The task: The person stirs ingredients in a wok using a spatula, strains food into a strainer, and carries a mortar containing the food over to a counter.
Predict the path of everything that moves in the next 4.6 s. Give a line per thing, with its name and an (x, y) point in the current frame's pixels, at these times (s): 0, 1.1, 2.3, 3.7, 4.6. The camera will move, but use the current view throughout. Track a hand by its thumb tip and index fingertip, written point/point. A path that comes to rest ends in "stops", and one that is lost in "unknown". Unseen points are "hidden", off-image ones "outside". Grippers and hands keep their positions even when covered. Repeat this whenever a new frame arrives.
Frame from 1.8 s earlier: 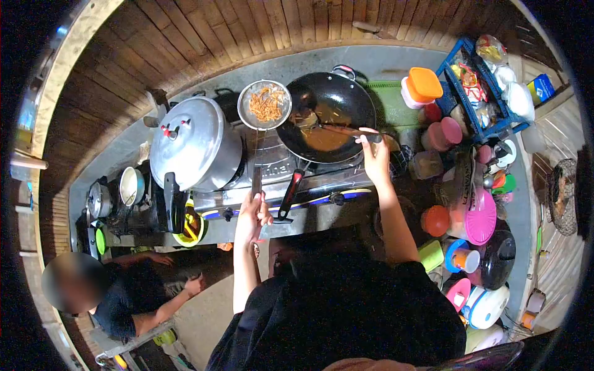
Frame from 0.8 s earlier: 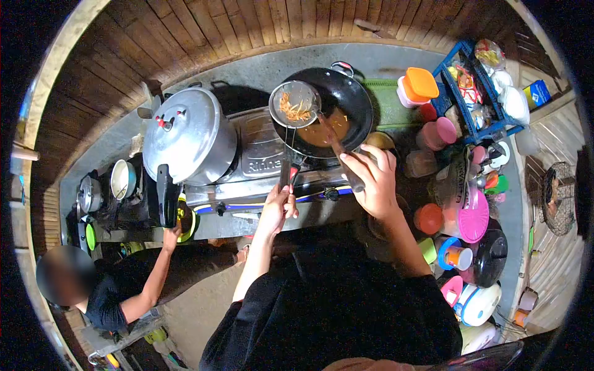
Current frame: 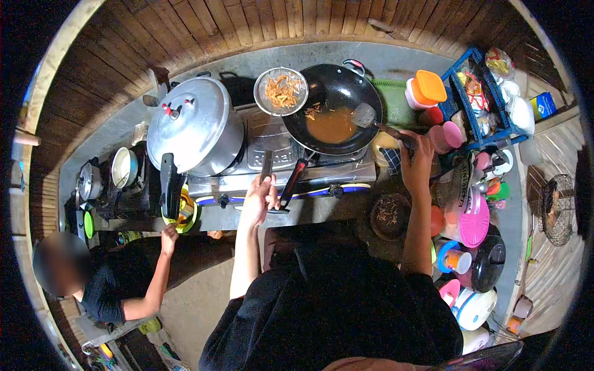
metal mesh strainer with handle: (280, 93) (279, 88) (313, 104) (301, 95) (292, 87)
metal spatula with wooden handle: (386, 129) (355, 118) (360, 122) (387, 129) (391, 128)
left hand: (269, 174)/(274, 178) (264, 177)/(272, 178) (294, 180)/(298, 186) (276, 173)/(281, 176) (266, 174)/(271, 176)
right hand: (402, 143)/(405, 129) (376, 127)/(379, 121) (412, 135)/(403, 135) (401, 142)/(406, 133) (402, 146)/(405, 133)

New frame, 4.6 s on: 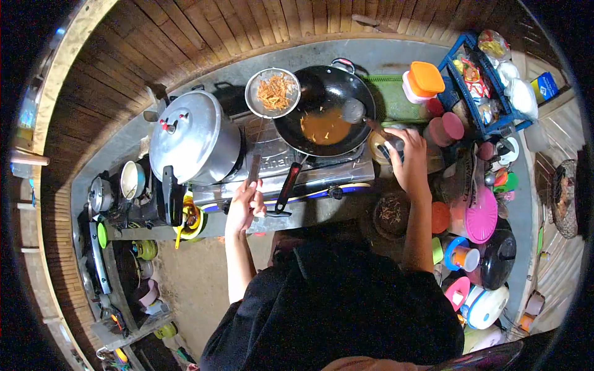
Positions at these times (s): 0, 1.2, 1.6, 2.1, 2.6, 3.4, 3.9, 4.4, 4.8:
metal mesh strainer with handle: (273, 95) (258, 96) (253, 99) (275, 105) (287, 109) (299, 110) (290, 111) (288, 106) (278, 105)
metal spatula with wooden handle: (374, 125) (330, 133) (330, 151) (346, 138) (340, 122) (354, 126) (375, 126) (355, 138) (333, 139)
left hand: (254, 180)/(260, 183) (246, 183)/(252, 185) (245, 180)/(251, 182) (267, 180)/(272, 183) (277, 186)/(282, 189) (284, 186)/(290, 190) (279, 187)/(283, 191) (273, 186)/(278, 191) (266, 186)/(272, 187)
right hand: (388, 143)/(389, 128) (356, 146)/(355, 136) (352, 174)/(353, 160) (386, 169)/(388, 158) (399, 145)/(379, 149) (416, 151)/(403, 154) (421, 147)/(416, 144) (371, 149)/(375, 139) (352, 157)/(354, 147)

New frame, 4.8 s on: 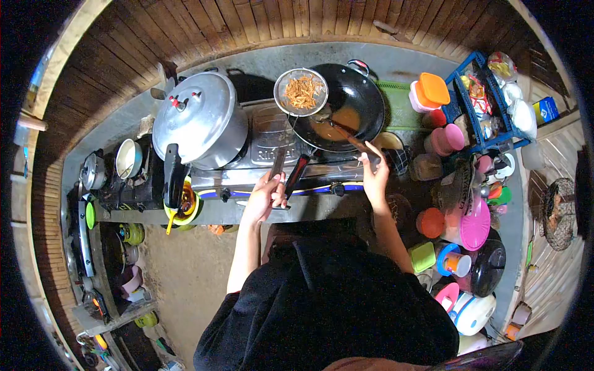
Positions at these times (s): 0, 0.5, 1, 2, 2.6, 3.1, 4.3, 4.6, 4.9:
metal mesh strainer with handle: (301, 94) (297, 104) (291, 118) (294, 100) (294, 96) (290, 99) (290, 99) (289, 99) (293, 105)
metal spatula with wooden handle: (347, 134) (349, 144) (349, 147) (375, 139) (350, 145) (382, 135) (352, 156) (354, 156) (362, 147)
left hand: (279, 172)/(285, 174) (276, 183)/(280, 187) (277, 196)/(282, 198) (272, 181)/(276, 186) (272, 177)/(276, 182) (270, 179)/(274, 184) (269, 178)/(274, 183) (271, 176)/(276, 179) (279, 178)/(283, 183)
right hand: (364, 154)/(367, 144) (371, 168)/(374, 157) (370, 167)/(373, 157) (395, 156)/(397, 146) (382, 156)/(382, 150) (395, 159)/(397, 146) (371, 184)/(375, 170) (378, 180)/(382, 168) (396, 175)/(399, 165)

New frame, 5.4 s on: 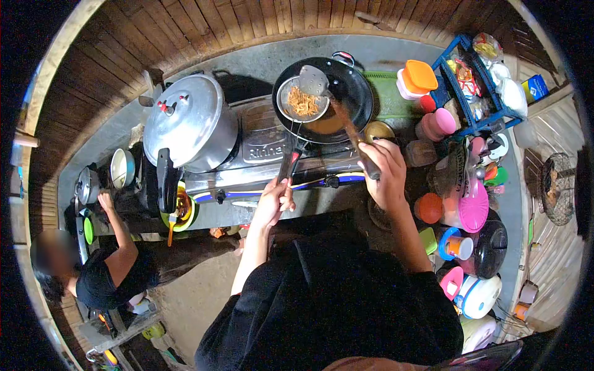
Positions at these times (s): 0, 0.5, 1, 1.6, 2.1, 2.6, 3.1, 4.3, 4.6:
metal mesh strainer with handle: (303, 101) (294, 100) (321, 102) (327, 94) (331, 93) (330, 98) (325, 91) (310, 94) (307, 98)
metal spatula with wooden handle: (342, 116) (356, 136) (339, 139) (337, 122) stops
left hand: (285, 177)/(290, 182) (276, 175)/(282, 180) (290, 177)/(295, 182) (293, 169)/(299, 172) (296, 168)/(302, 172) (299, 169)/(305, 174) (289, 156)/(295, 161) (278, 169)/(282, 175) (278, 168)/(281, 173)
right hand: (361, 160)/(363, 142) (381, 151)/(383, 144) (363, 161)/(370, 150) (398, 208)/(406, 202) (395, 202)/(410, 194) (389, 195)/(401, 185) (388, 206)/(402, 196) (365, 252)/(379, 242) (361, 248)/(376, 238)

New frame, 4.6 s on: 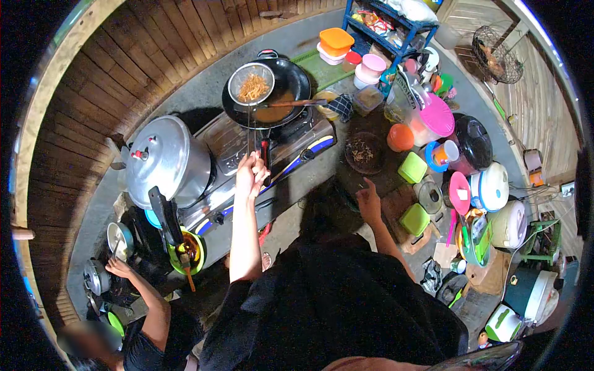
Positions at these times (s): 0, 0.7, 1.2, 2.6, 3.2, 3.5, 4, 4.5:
metal mesh strainer with handle: (251, 85) (251, 76) (247, 62) (249, 73) (247, 55) (259, 74) (250, 62) (257, 81)
left hand: (254, 151)/(259, 153) (253, 139)/(259, 140) (255, 137)/(262, 140) (251, 145)/(258, 146) (251, 141)/(260, 145) (259, 145)/(266, 148) (260, 142)/(266, 145) (269, 145)/(281, 150)
right hand: (360, 192)/(367, 176) (354, 166)/(358, 151) (352, 159)/(355, 143) (360, 191)/(367, 174) (359, 198)/(364, 183) (355, 192)/(361, 176) (339, 165)/(342, 149) (282, 141)/(273, 144)

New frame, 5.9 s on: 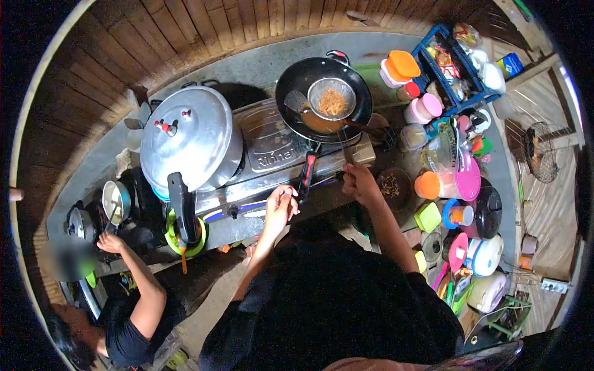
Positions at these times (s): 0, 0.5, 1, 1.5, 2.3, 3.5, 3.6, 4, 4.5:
metal mesh strainer with handle: (331, 100) (335, 89) (343, 105) (336, 85) (338, 102) (342, 98) (341, 80) (345, 78) (411, 122)
left hand: (288, 186)/(294, 191) (289, 181)/(296, 188) (304, 183)/(308, 190) (283, 188)/(288, 194) (296, 200)/(299, 198) (319, 195)/(323, 189) (314, 190)/(318, 184) (314, 174)/(320, 171) (340, 172)/(347, 172)
right hand: (350, 161)/(345, 166) (349, 163)/(345, 169) (353, 173)/(349, 178) (346, 165)/(341, 171) (354, 170)/(350, 175) (363, 166)/(358, 172) (363, 163)/(357, 169) (361, 162)/(353, 166) (398, 204)/(390, 203)

